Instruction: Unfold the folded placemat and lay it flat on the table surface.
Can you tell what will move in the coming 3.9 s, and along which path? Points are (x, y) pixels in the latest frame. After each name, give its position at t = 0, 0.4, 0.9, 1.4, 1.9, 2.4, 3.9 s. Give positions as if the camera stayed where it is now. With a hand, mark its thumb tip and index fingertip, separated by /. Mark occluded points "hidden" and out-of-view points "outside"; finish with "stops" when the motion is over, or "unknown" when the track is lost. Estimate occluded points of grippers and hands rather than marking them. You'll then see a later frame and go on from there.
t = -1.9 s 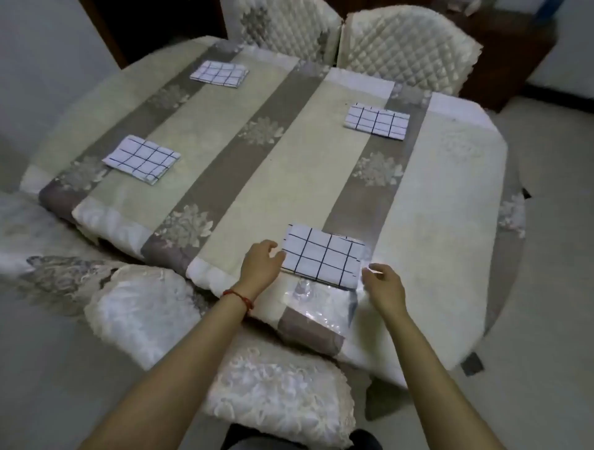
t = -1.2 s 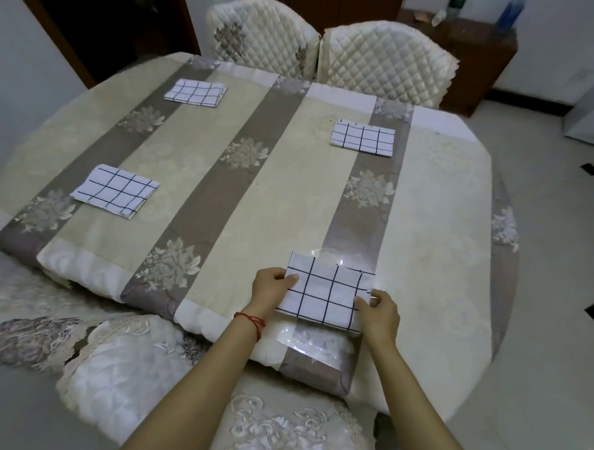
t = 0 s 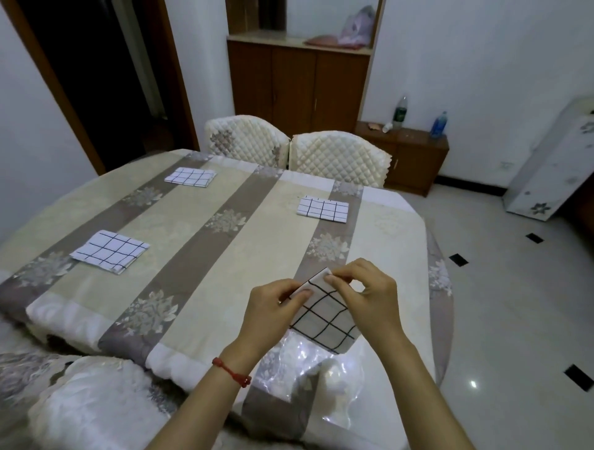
white grid-patterned placemat: (326, 313) (321, 323) (315, 291) (344, 326) (336, 307) (355, 322) (341, 307)
left hand: (309, 289)/(313, 289) (317, 277)/(320, 281) (281, 246)/(279, 238) (327, 263)/(334, 279) (268, 269)/(272, 277) (345, 271)/(349, 268) (306, 263)/(306, 274)
right hand: (327, 275)/(329, 278) (331, 272)/(330, 270) (363, 278)/(361, 286) (337, 287)/(341, 294) (382, 263)/(384, 280) (350, 271)/(353, 278) (358, 268)/(366, 277)

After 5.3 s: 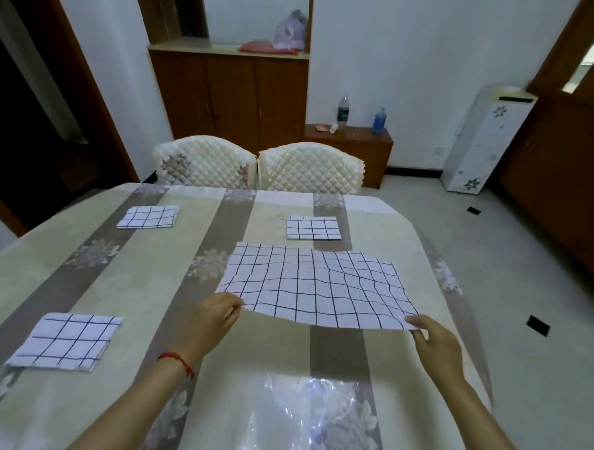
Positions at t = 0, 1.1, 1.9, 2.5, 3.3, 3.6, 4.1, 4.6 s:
white grid-patterned placemat: (315, 283) (306, 318) (309, 345) (310, 340) stops
left hand: (238, 304)/(241, 307) (213, 400)/(224, 382) (219, 414)/(219, 414) (310, 335)/(308, 321) (308, 337)/(293, 315) (309, 337)/(293, 316) (336, 326)/(333, 305) (298, 326)/(286, 301)
right hand: (416, 331)/(405, 320) (403, 407)/(386, 387) (398, 430)/(397, 432) (322, 333)/(324, 319) (344, 306)/(351, 290) (322, 334)/(329, 312) (339, 338)/(349, 320) (338, 338)/(348, 318)

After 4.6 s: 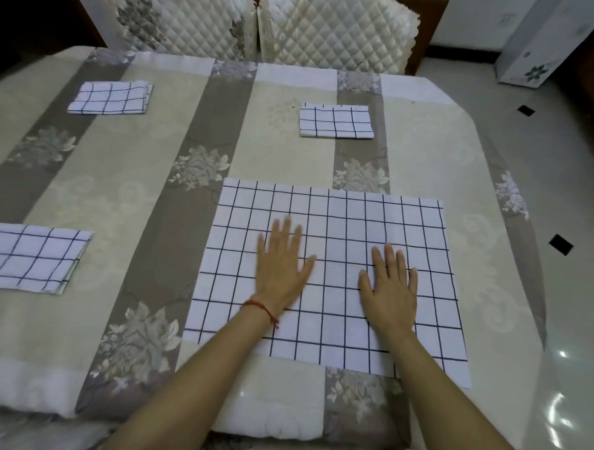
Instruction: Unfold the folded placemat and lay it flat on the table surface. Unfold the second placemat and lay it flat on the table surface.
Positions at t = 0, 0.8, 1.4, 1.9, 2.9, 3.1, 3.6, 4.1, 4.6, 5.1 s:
white grid-patterned placemat: (37, 258) (37, 258) (37, 258) (48, 265) outside outside outside outside outside outside
left hand: (314, 255)/(298, 222) (237, 271)/(230, 244) (33, 252)/(43, 235) (24, 243)/(32, 238) outside outside outside outside outside outside
right hand: (364, 272)/(377, 246) (340, 272)/(347, 246) (88, 268)/(108, 250) (62, 279)/(87, 266) outside outside outside (13, 252)/(2, 264) outside outside/(11, 261)

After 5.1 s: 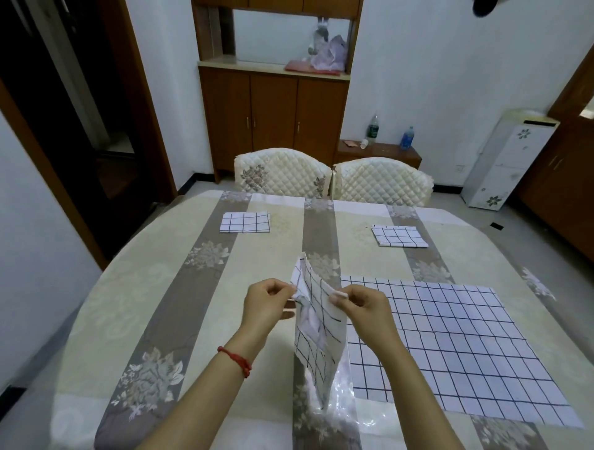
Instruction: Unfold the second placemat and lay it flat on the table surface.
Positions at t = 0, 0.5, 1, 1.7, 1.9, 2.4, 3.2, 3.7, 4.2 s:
white grid-patterned placemat: (319, 325) (317, 310) (321, 307) (291, 296) (294, 300) (309, 323) (312, 324) (275, 288) (223, 209)
left hand: (293, 288)/(296, 294) (239, 295)/(235, 290) (313, 244)/(313, 254) (265, 251)/(247, 237) (280, 256)/(265, 233) (320, 245)/(322, 259) (259, 265)/(266, 269) (188, 215)/(195, 219) (128, 147)/(135, 147)
right hand: (328, 295)/(337, 307) (357, 250)/(377, 270) (338, 263)/(344, 270) (343, 263)/(344, 271) (330, 257)/(333, 264) (318, 249)/(329, 259) (341, 247)/(337, 252) (349, 206)/(344, 212) (346, 171)/(343, 172)

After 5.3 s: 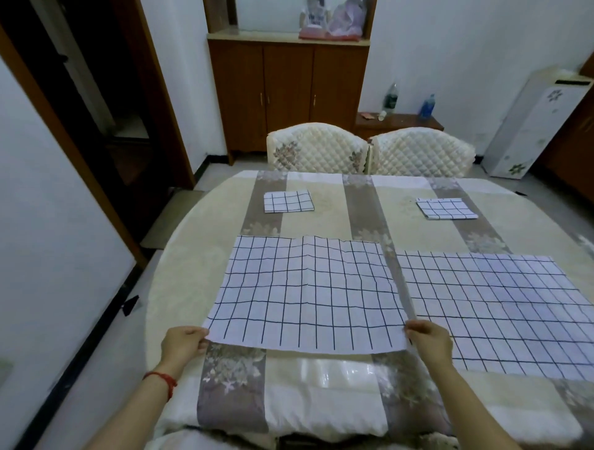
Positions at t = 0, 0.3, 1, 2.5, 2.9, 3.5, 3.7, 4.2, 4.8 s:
left hand: (208, 331)/(209, 336) (203, 336)/(200, 336) (202, 345)/(205, 346) (307, 267)/(300, 253) (308, 278)/(304, 268) (272, 289)/(260, 279) (265, 292)/(253, 277) (132, 364)/(127, 351) outside
right hand: (408, 330)/(403, 323) (410, 335)/(411, 328) (412, 347)/(413, 339) (332, 267)/(337, 254) (332, 273)/(337, 262) (363, 300)/(370, 288) (350, 291)/(361, 282) (266, 310)/(267, 300) outside/(13, 408)

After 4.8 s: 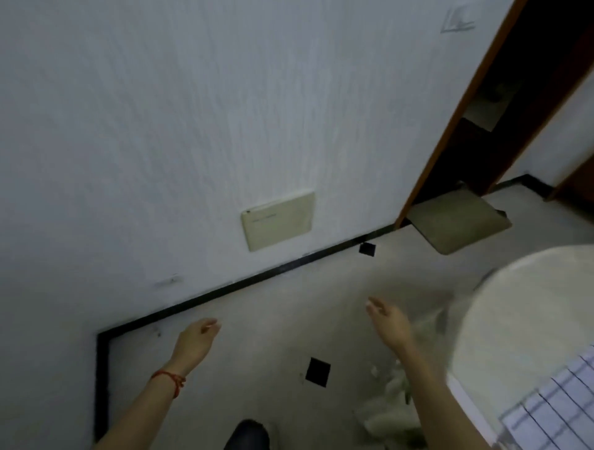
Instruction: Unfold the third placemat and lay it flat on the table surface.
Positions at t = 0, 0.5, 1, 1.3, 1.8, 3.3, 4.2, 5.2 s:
left hand: (218, 325)/(217, 326) (262, 271)/(264, 274) (306, 217)/(307, 222) (343, 187)/(341, 188) (440, 164)/(437, 170) outside outside outside
right hand: (368, 304)/(368, 298) (367, 307)/(363, 317) (394, 244)/(393, 247) (416, 227)/(413, 227) (462, 235)/(458, 231) outside outside outside

